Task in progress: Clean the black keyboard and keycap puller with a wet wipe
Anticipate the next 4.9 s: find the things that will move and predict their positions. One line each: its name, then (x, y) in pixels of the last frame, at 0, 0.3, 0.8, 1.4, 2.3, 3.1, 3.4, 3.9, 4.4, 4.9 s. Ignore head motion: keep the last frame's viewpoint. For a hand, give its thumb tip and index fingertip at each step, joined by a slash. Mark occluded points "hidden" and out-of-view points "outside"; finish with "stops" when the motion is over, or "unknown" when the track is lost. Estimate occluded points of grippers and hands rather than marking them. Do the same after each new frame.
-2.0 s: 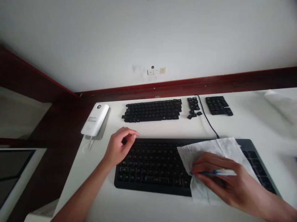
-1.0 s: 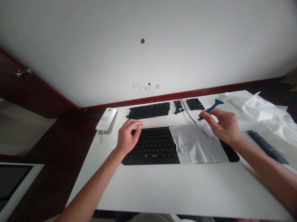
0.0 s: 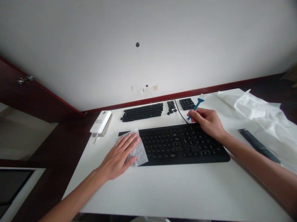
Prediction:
white wet wipe: (131, 149) (158, 146) (174, 145) (137, 148) (136, 146) (195, 141) (184, 142) (139, 146) (204, 138) (159, 148)
small blue cleaning brush: (195, 108) (197, 107) (198, 107) (192, 110) (197, 107) (202, 104) (204, 104) (206, 104) (213, 99) (201, 105)
left hand: (136, 157)/(140, 139) (169, 158)/(172, 138) (191, 156)/(192, 135) (144, 156)/(144, 134) (145, 157)/(144, 135) (221, 152)/(208, 127) (207, 157)/(198, 131) (152, 158)/(149, 133) (240, 152)/(218, 124) (176, 162)/(174, 139)
right hand: (190, 110)/(190, 118) (190, 110)/(189, 116) (193, 109)/(191, 115) (187, 112)/(188, 119) (192, 109)/(191, 117) (196, 105)/(195, 111) (199, 105)/(198, 109) (199, 105)/(198, 110) (207, 99)/(205, 104) (195, 106)/(194, 113)

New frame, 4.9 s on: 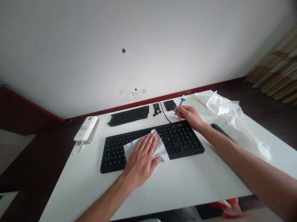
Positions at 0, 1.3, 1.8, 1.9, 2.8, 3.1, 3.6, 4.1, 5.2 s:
white wet wipe: (146, 148) (144, 158) (173, 153) (175, 153) (163, 142) (177, 136) (174, 141) (174, 140) (168, 138)
left hand: (161, 159)/(158, 138) (153, 169)/(164, 154) (188, 169)/(198, 155) (189, 169)/(200, 155) (180, 154)/(172, 130) (197, 145)/(184, 125) (194, 146)/(184, 123) (194, 148)/(185, 122) (186, 147)/(179, 126)

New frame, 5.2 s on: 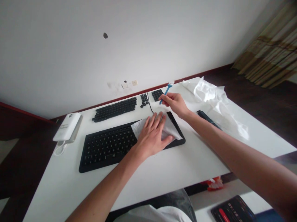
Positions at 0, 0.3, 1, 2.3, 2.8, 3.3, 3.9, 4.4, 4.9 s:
white wet wipe: (155, 129) (142, 135) stops
small blue cleaning brush: (166, 93) (165, 94) (187, 121) hidden hidden hidden hidden (182, 130) (182, 130)
black keycap puller: (208, 120) (208, 120) (208, 120) (158, 137) (150, 140) (150, 143) (165, 128) (158, 130) (207, 135)
left hand: (172, 136)/(166, 116) (158, 142)/(154, 121) (158, 143)/(154, 122) (155, 143)/(155, 138) (150, 144)/(156, 135) (149, 146)/(153, 141) (153, 143)/(150, 130) (154, 142)/(153, 130) (149, 135)/(150, 129)
right hand: (161, 95)/(160, 100) (159, 97)/(158, 102) (189, 122)/(193, 129) (158, 139)/(156, 126) (152, 144)/(151, 135) (152, 147)/(151, 138) (170, 127)/(175, 120) (152, 134)/(155, 129) (192, 141)/(189, 133)

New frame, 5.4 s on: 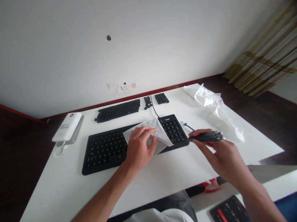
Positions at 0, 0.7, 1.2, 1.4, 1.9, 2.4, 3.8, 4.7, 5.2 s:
black keycap puller: (207, 137) (214, 137) (222, 134) (218, 136) (212, 135) (232, 127) (217, 125) (203, 128) (202, 131)
left hand: (154, 137)/(158, 131) (155, 138)/(159, 133) (155, 138)/(159, 133) (155, 138)/(159, 134) (155, 138)/(159, 135) (166, 146)/(172, 138) (178, 143)/(183, 137) (177, 141)/(182, 135) (178, 141)/(181, 135)
right hand: (195, 143)/(191, 137) (199, 141)/(196, 135) (206, 139)/(205, 133) (204, 141)/(204, 136) (199, 140)/(197, 135) (215, 131)/(213, 131) (203, 123)/(203, 130) (193, 123)/(196, 135) (190, 128)/(194, 140)

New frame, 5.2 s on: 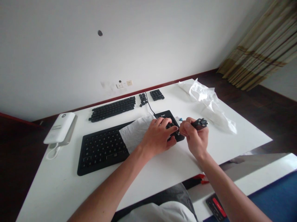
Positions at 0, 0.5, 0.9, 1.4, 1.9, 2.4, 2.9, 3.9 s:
black keycap puller: (196, 125) (195, 128) (195, 127) (219, 128) (212, 132) (211, 139) (188, 158) (186, 147)
left hand: (173, 137)/(176, 130) (173, 136)/(176, 129) (173, 136)/(176, 130) (181, 139)/(181, 129) (185, 146)/(184, 142) (199, 168)/(194, 154) (191, 155)/(183, 135) (188, 148)/(186, 133)
right hand: (184, 123)/(188, 134) (184, 124)/(189, 136) (183, 124)/(189, 136) (213, 117)/(210, 130) (220, 116)/(209, 123) (222, 122)/(210, 126) (183, 146)/(170, 144) (186, 148)/(181, 155)

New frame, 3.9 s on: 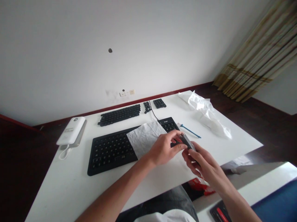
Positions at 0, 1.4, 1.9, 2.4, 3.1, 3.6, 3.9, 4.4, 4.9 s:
white wet wipe: (147, 139) (147, 139) (148, 141) (163, 131) (165, 135) (144, 144) (139, 146) (155, 147) (153, 136)
black keycap puller: (189, 146) (208, 134) stops
left hand: (190, 148)/(188, 135) (132, 131)/(136, 126) (126, 130)/(126, 124) stops
right hand: (188, 148)/(184, 155) (205, 134)/(205, 126) (145, 142)/(146, 127) (157, 132)/(162, 119) (160, 135)/(164, 122) (135, 147)/(140, 131) (130, 151)/(134, 133) (146, 148)/(152, 130) (147, 134)/(153, 120)

